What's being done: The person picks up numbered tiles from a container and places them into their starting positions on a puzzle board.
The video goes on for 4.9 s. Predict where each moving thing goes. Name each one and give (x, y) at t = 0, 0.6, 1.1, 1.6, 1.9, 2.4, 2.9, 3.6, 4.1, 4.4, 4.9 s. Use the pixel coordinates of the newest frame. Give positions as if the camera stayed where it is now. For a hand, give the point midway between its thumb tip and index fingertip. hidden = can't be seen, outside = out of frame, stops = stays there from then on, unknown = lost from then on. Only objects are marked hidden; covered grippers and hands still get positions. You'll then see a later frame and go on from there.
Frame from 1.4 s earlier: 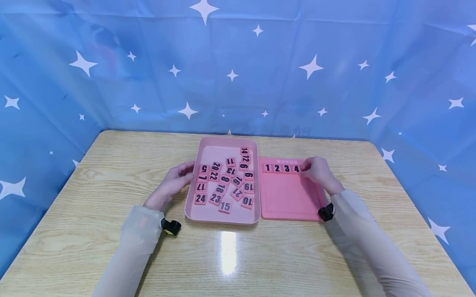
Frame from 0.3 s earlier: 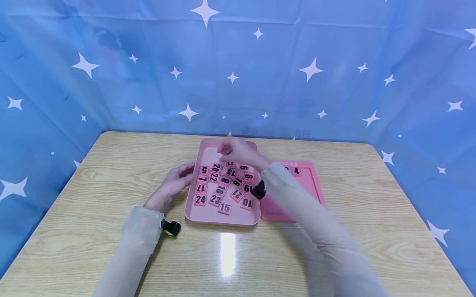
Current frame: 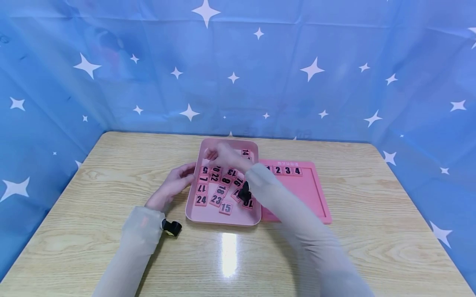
pink number 5 tile: (205, 170) (204, 169) (206, 168) (216, 158) (240, 154) (285, 171) (301, 182) (308, 185) stops
right hand: (213, 163) (210, 169) (211, 168) (221, 160) (246, 156) (293, 173) (308, 184) (312, 188) (312, 187) (316, 189) (318, 186)

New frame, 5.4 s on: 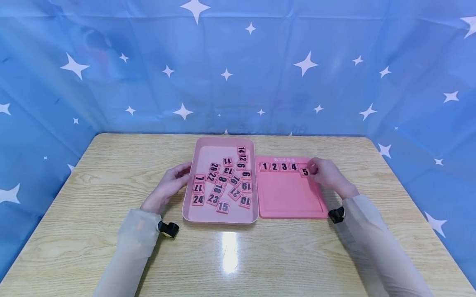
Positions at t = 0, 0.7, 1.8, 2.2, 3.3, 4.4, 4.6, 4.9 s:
pink number 6 tile: (246, 174) (246, 174) (246, 174) (246, 174) (255, 165) (269, 181) stops
right hand: (315, 172) (314, 170) (251, 168) (250, 173) (260, 167) (275, 181) stops

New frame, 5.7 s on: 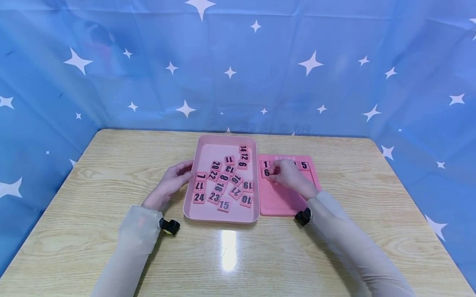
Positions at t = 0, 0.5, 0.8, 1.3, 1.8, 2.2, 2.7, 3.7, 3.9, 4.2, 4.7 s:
pink number 7 tile: (201, 176) (201, 176) (201, 176) (201, 176) (201, 176) (201, 176) (202, 171) (277, 174) (281, 180) stops
right hand: (275, 178) (276, 177) (270, 162) (218, 160) (207, 175) (207, 176) (207, 174) (284, 176) (289, 180) stops

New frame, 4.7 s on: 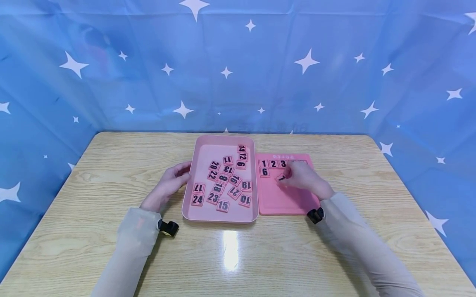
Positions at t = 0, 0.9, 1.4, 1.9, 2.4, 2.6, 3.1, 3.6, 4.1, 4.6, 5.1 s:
pink number 7 tile: (282, 179) (274, 172) stops
pink number 8 tile: (223, 177) (223, 177) (223, 177) (223, 177) (222, 177) (223, 177) (224, 178) (224, 178) (220, 176) (225, 164) (262, 165)
right hand: (288, 180) (284, 175) (263, 163) (230, 169) (227, 178) (227, 178) (229, 179) (228, 182) (225, 180) (232, 165) (269, 167)

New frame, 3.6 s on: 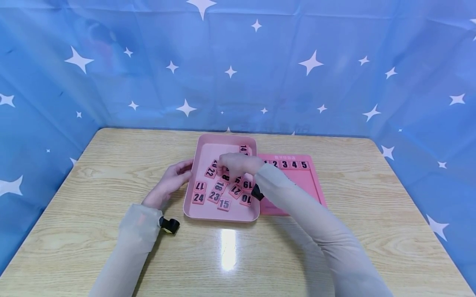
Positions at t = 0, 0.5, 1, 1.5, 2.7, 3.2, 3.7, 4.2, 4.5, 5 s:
pink number 8 tile: (225, 177) (222, 175) (227, 163) (264, 165) (288, 175) stops
right hand: (230, 181) (226, 179) (234, 164) (271, 167) (296, 176) (298, 178) (298, 180) (270, 160) (254, 160) (249, 165)

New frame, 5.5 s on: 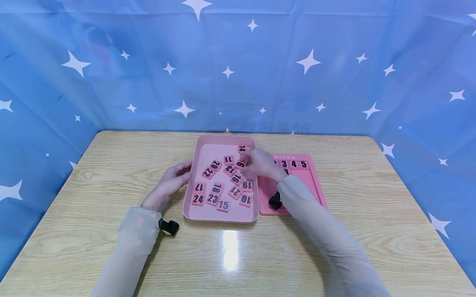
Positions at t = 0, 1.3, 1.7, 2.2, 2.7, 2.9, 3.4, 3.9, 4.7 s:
pink number 9 tile: (241, 164) (292, 168) (300, 174) (299, 174) stops
right hand: (246, 166) (298, 169) (305, 176) (309, 179) (308, 178) (308, 178) (308, 178) (308, 177) (275, 175)

